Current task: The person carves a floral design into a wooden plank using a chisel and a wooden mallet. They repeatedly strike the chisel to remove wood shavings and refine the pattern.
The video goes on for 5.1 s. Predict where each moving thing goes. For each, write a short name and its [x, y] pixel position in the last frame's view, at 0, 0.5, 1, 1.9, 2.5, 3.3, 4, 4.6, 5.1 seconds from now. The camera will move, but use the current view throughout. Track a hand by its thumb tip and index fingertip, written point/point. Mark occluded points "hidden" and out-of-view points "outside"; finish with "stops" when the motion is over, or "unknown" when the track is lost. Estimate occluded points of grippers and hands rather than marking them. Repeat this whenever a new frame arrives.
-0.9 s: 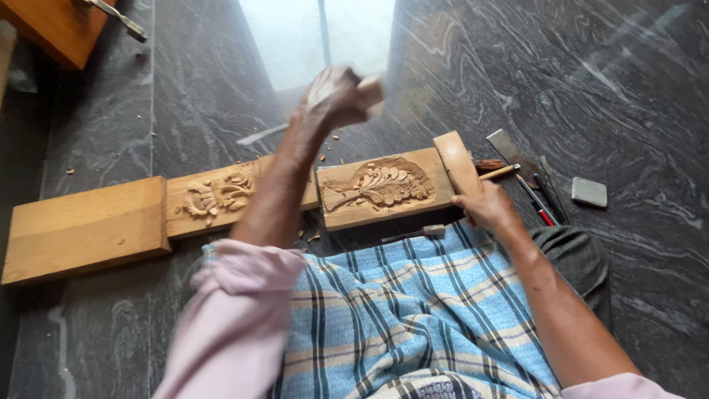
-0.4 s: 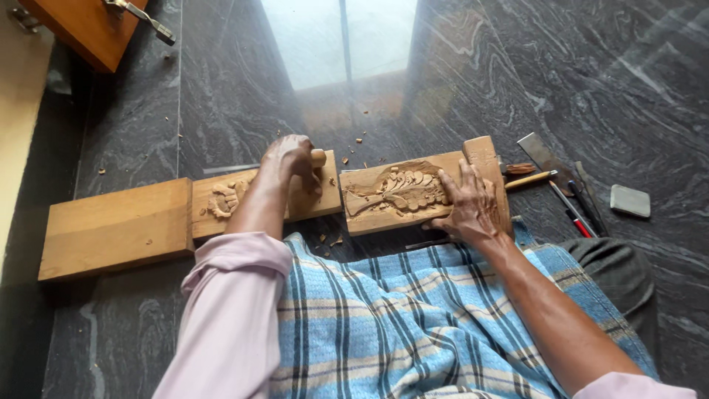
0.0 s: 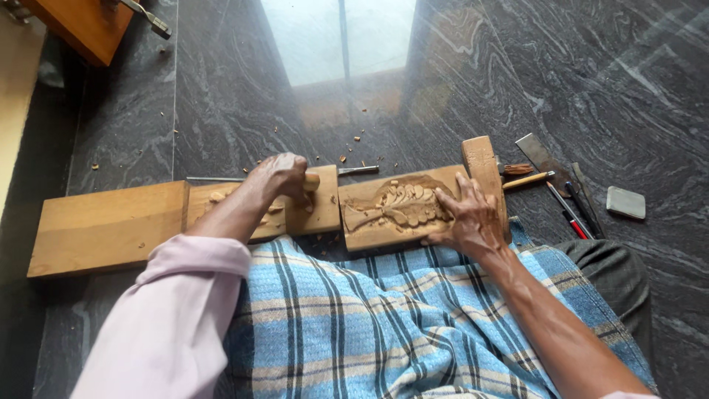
chisel with wooden handle: [257, 180] [158, 197] [119, 238] [178, 278] [234, 359] [255, 223] [261, 212] [342, 148] [359, 171]
long carved wooden beam: [191, 218] [195, 216] [197, 228] [191, 248] stops
short plank with leaf carving: [404, 207] [410, 209] [409, 208] [417, 216] stops
left hand: [309, 211]/[297, 184] [211, 159]/[200, 167] [186, 216]/[154, 201] [271, 274]/[258, 242] [273, 304]/[257, 287] [334, 206]/[333, 222] [301, 217]/[304, 211] [367, 136]/[377, 134] [399, 142]/[390, 117]
right hand: [427, 246]/[436, 194] [425, 251]/[439, 198] [426, 249]/[439, 197] [435, 257]/[443, 203] [543, 272]/[556, 258] [470, 258]/[481, 267] [437, 280]/[434, 278] [491, 210]/[506, 189] [591, 315]/[577, 322]

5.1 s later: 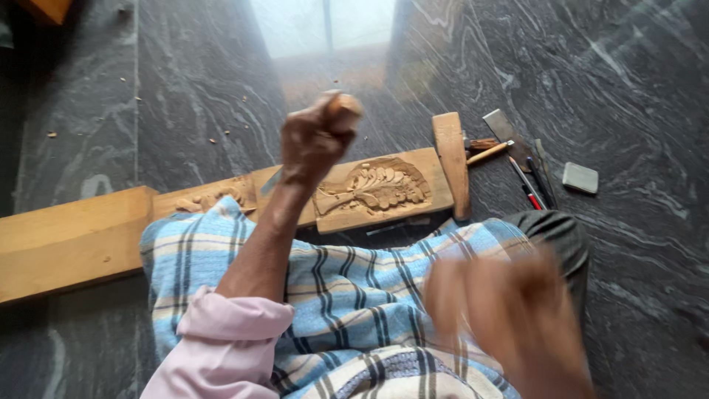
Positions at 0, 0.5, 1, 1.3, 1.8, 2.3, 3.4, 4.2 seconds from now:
chisel with wooden handle: [310, 142] [322, 142] [317, 148] [317, 146] [328, 151] [437, 175] stops
wooden mallet: [452, 162] [452, 162] [452, 162] [452, 162] [452, 162] [450, 142] [566, 150] [569, 172]
left hand: [350, 112]/[340, 87] [354, 111]/[343, 86] [349, 116]/[339, 97] [348, 112]/[336, 95] [361, 120]/[344, 97] [487, 170]/[477, 138] [484, 167]/[472, 139] [476, 169]/[478, 144]
right hand: [487, 273]/[476, 281] [458, 285]/[451, 287] [482, 301]/[469, 299] [486, 280]/[474, 280] [495, 226]/[474, 225] [452, 183]/[458, 170] [533, 182]/[547, 174] [539, 184]/[558, 174]

